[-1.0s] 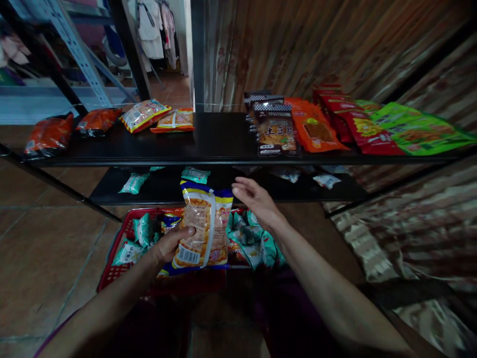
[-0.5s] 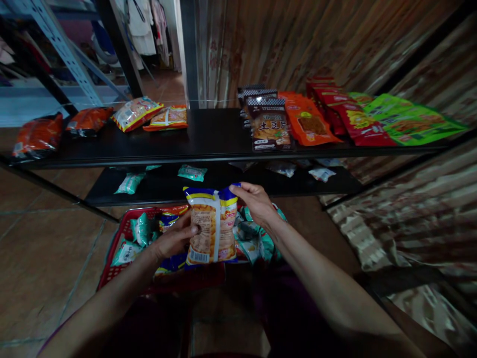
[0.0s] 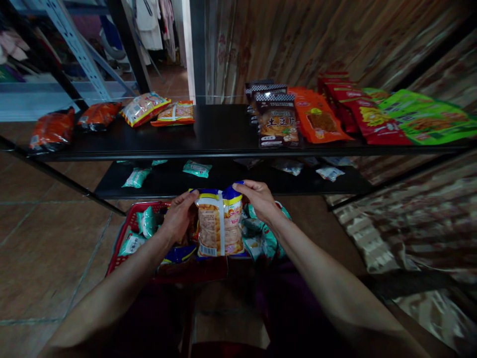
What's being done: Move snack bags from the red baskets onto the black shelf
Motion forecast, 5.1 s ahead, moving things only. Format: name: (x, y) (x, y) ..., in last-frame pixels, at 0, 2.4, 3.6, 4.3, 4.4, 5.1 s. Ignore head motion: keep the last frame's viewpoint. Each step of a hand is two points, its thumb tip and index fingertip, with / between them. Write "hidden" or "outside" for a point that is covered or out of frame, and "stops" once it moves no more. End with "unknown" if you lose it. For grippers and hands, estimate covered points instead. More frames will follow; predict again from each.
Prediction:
yellow and blue snack bag: (220, 224) (200, 203) (198, 201) (198, 203) (198, 203) (205, 203)
left hand: (201, 192)/(200, 197) (166, 192)/(168, 190) unknown
right hand: (233, 185)/(233, 190) (233, 202)/(236, 203) (230, 215)/(223, 202) (226, 220)/(220, 223) (226, 220)/(220, 224) (232, 208)/(236, 210)

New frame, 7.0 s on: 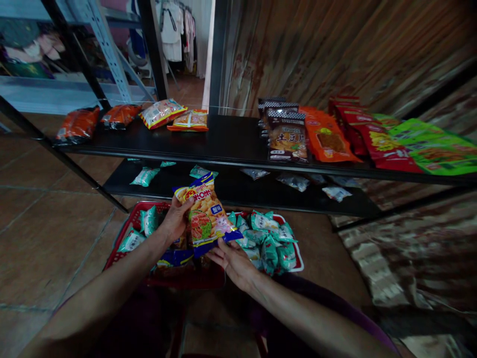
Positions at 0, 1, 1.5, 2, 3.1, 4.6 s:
yellow and blue snack bag: (206, 215) (200, 217) (217, 238) (229, 235) (230, 191) (237, 129)
left hand: (196, 198)/(189, 191) (196, 202)/(190, 193) (217, 220)/(212, 211) (222, 227)/(220, 212) (228, 178)/(216, 171) (232, 127)/(225, 117)
right hand: (218, 238)/(222, 242) (227, 228)/(225, 224) (235, 212)/(232, 215) (242, 202)/(239, 206) (249, 193)/(252, 171) (250, 132)/(255, 125)

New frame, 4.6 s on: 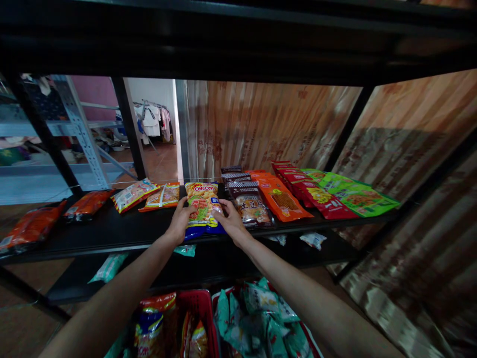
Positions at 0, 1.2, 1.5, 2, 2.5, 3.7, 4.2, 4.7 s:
yellow and blue snack bag: (202, 208) (202, 188) (203, 185) stops
left hand: (197, 207)/(191, 196) (200, 191)/(193, 180) (201, 187)/(195, 177) (204, 185)/(198, 175) (205, 184)/(199, 175) (202, 185)/(197, 178) (200, 184)/(197, 179) (201, 186)/(197, 182)
right hand: (213, 211)/(217, 201) (206, 196)/(212, 186) (208, 193)/(214, 182) stops

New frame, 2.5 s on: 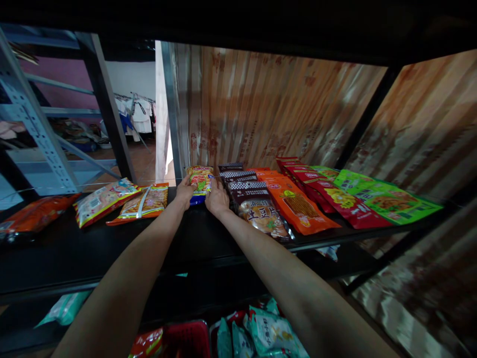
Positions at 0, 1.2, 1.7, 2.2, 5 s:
left hand: (198, 185)/(191, 174) (194, 186)/(188, 177) (192, 185)/(189, 179) (193, 188)/(188, 183) (233, 194)/(234, 193)
right hand: (209, 194)/(212, 179) (206, 195)/(208, 181) (205, 195)/(207, 182) (206, 196)/(210, 179) (256, 185)/(250, 189)

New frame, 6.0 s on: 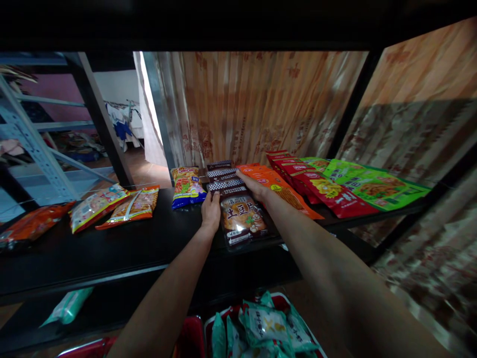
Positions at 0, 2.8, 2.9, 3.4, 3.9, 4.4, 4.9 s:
right hand: (235, 172)/(229, 180) outside outside outside outside outside outside

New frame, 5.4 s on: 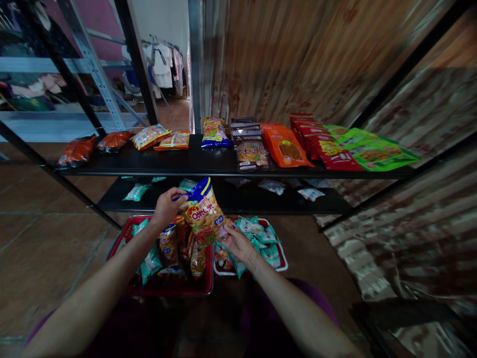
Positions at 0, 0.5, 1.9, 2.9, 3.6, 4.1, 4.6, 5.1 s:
yellow and blue snack bag: (203, 212) (209, 213) (217, 211) (211, 211) stops
left hand: (190, 196)/(187, 196) (202, 196)/(201, 198) (207, 188)/(204, 193) (202, 193)/(202, 196) (203, 211)/(206, 209) (204, 227)/(201, 215) (200, 235)/(199, 220) (199, 231)/(198, 219)
right hand: (223, 226)/(223, 221) (232, 218)/(227, 204) (226, 216)/(223, 202) (226, 214)/(220, 207) (222, 225)/(221, 208) stops

